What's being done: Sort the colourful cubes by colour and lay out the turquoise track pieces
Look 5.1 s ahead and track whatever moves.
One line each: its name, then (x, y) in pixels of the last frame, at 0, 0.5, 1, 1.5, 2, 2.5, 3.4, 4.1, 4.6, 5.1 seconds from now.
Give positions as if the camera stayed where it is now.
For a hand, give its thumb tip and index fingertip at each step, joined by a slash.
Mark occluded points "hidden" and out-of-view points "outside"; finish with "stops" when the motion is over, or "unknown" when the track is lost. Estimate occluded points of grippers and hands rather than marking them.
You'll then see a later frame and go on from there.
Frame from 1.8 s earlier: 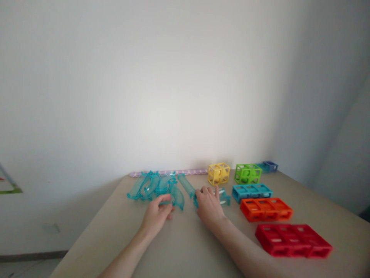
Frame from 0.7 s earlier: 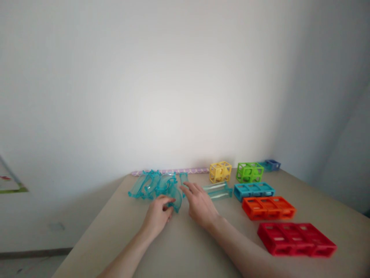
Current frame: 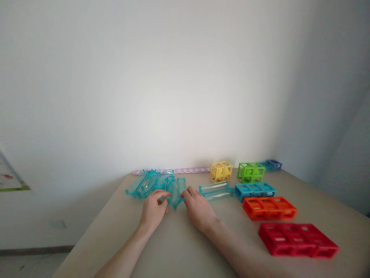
turquoise straight half-tube: (182, 187) (184, 182) (182, 182) (181, 186) (180, 187) (178, 185) (180, 185) (176, 188) (175, 194) (171, 200)
turquoise straight half-tube: (136, 184) (138, 183) (139, 181) (133, 183) (136, 171) (168, 187) (163, 194) (165, 194) (166, 195) (163, 199)
left hand: (165, 199)/(171, 195) (139, 189)/(134, 183) (140, 187)/(136, 183) (128, 186)/(129, 183) (136, 185)/(134, 180) (172, 200)/(173, 198) (173, 204)/(172, 201) (175, 205)/(174, 202) (175, 205)/(175, 202) (172, 198)/(171, 197)
right hand: (190, 200)/(182, 198) (196, 194)/(191, 190) (188, 196)/(189, 200) (185, 196)/(188, 204) (186, 199)/(186, 204) (180, 200)/(180, 204) (191, 191)/(185, 201) (188, 194)/(179, 207) (179, 201)/(177, 209) (179, 213)/(176, 198)

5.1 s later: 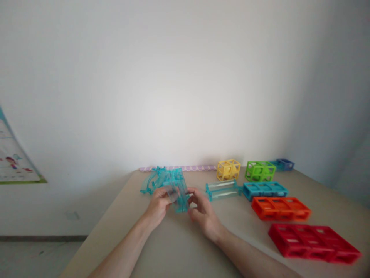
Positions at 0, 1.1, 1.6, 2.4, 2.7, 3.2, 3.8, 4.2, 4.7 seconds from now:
turquoise straight half-tube: (181, 197) (181, 194) (180, 199) (210, 214) (209, 214) (218, 212) (229, 204) stops
turquoise straight half-tube: (173, 195) (175, 197) (174, 204) (210, 224) (210, 223) (220, 220) (231, 210) stops
left hand: (180, 195)/(179, 194) (166, 182)/(171, 175) (166, 181)/(166, 175) (196, 236)/(198, 207) (196, 236)/(198, 207) (194, 225)/(201, 208) (185, 205)/(184, 197) (159, 184)/(155, 178) (165, 184)/(161, 184)
right hand: (187, 210)/(184, 194) (178, 221)/(182, 204) (185, 220)/(180, 205) (216, 188)/(214, 186) (212, 188)/(209, 187) (182, 212)/(185, 205) (206, 201)/(205, 202) (186, 217)/(178, 198) (189, 219)/(175, 209)

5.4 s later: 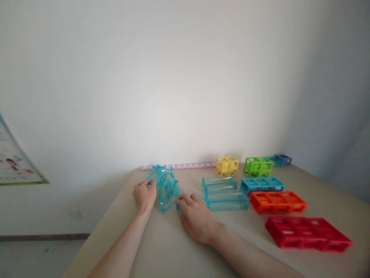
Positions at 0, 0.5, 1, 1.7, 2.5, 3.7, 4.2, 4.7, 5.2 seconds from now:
turquoise curved half-tube: (177, 196) (178, 195) (180, 195) (177, 195) (184, 197) (185, 196) (184, 201) (181, 200) (173, 191)
turquoise curved half-tube: (166, 199) (170, 190) (162, 180) (150, 177) (151, 180) (172, 202) (178, 206) (177, 206) (169, 197)
small turquoise elbow track: (169, 185) (173, 182) (169, 177) (180, 176) stops
left hand: (152, 181)/(152, 183) (173, 192)/(171, 188) (164, 182)/(166, 185) (145, 177)/(150, 181) (153, 179)/(156, 183) (178, 194)/(176, 181) (175, 193)/(175, 181) (171, 179)/(173, 182) (161, 176)/(165, 176)
right hand: (184, 215)/(175, 204) (186, 204)/(180, 202) (191, 196)/(185, 186) (185, 198)/(189, 199) (187, 198)/(185, 205) (188, 193)/(187, 204) (186, 194)/(187, 207) (186, 194)/(182, 199) (180, 204)/(183, 188)

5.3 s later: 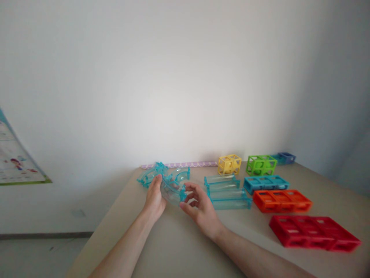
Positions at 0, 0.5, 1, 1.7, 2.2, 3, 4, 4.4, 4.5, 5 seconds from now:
turquoise curved half-tube: (175, 190) (174, 190) (171, 195) (173, 196) (187, 204) (217, 217) (235, 219) stops
turquoise curved half-tube: (171, 195) (170, 195) (167, 200) (168, 201) (183, 212) (217, 225) (235, 229) stops
small turquoise elbow track: (182, 175) (182, 175) (182, 175) (182, 175) (182, 175) (182, 175) (180, 178) (178, 181) (177, 180) (177, 176)
left hand: (163, 174)/(166, 175) (164, 174)/(167, 176) (165, 177)/(169, 175) (166, 178)/(170, 178) (175, 183)/(178, 183) (183, 194)/(184, 194) (177, 190)/(176, 178) (175, 187)/(172, 179) (175, 186)/(172, 182) (170, 181)/(167, 189)
right hand: (182, 203)/(185, 186) (182, 203)/(184, 187) (189, 201)/(184, 192) (205, 184)/(212, 173) (192, 190)/(193, 177) (194, 214)/(200, 209) (183, 223)/(182, 224) (183, 222)/(179, 222) (182, 221)/(177, 218) (180, 219)/(184, 188)

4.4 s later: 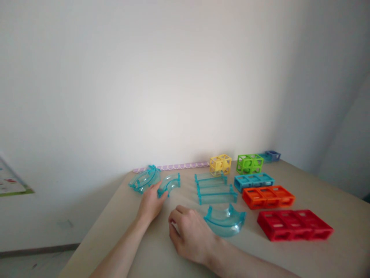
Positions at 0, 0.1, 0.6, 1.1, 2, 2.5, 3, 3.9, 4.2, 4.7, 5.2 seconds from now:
small turquoise elbow track: (170, 184) (169, 183) (168, 179) (171, 191) (171, 189) (176, 188) stops
small turquoise elbow track: (154, 178) (154, 178) (154, 178) (154, 178) (154, 178) (154, 178) (154, 178) (154, 178) (154, 178) (163, 189) (162, 188)
left hand: (167, 190)/(164, 182) (166, 189)/(164, 185) (161, 185)/(158, 192) (169, 199)/(160, 207) (168, 196)/(166, 198) (176, 199)/(175, 194) (164, 190)/(166, 182) (146, 179)/(143, 180) (154, 184)/(152, 186) (160, 189)/(165, 184) (161, 195)/(159, 198)
right hand: (174, 225)/(171, 226) (173, 225)/(169, 221) (171, 223)/(175, 190) (171, 214)/(171, 209) (172, 210)/(168, 200) (168, 225)/(166, 206) (166, 233)/(161, 215) (165, 236)/(159, 221) (164, 237)/(159, 224) (175, 218)/(168, 204) (172, 224)/(166, 207)

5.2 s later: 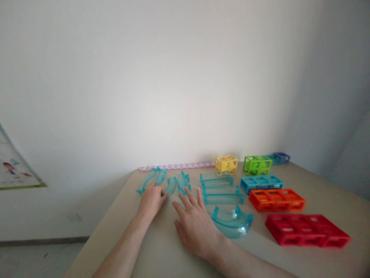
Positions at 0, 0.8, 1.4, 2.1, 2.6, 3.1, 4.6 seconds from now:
small turquoise elbow track: (170, 186) (170, 171) (185, 187) (180, 194) (176, 195) (166, 190) (168, 186)
large turquoise curved track: (151, 180) (151, 180) (151, 180) (151, 180) (151, 180) (151, 180) (149, 166)
left hand: (167, 194)/(164, 196) (170, 183)/(165, 173) (178, 191)/(178, 179) (176, 194)/(182, 179) (171, 188)/(177, 178) (171, 189)/(166, 180) (146, 177)/(148, 175)
right hand: (178, 222)/(172, 206) (180, 208)/(188, 181) (185, 202)/(199, 176) (182, 204)/(190, 179) (183, 203)/(186, 184) (178, 213)/(172, 200) (178, 216)/(173, 201)

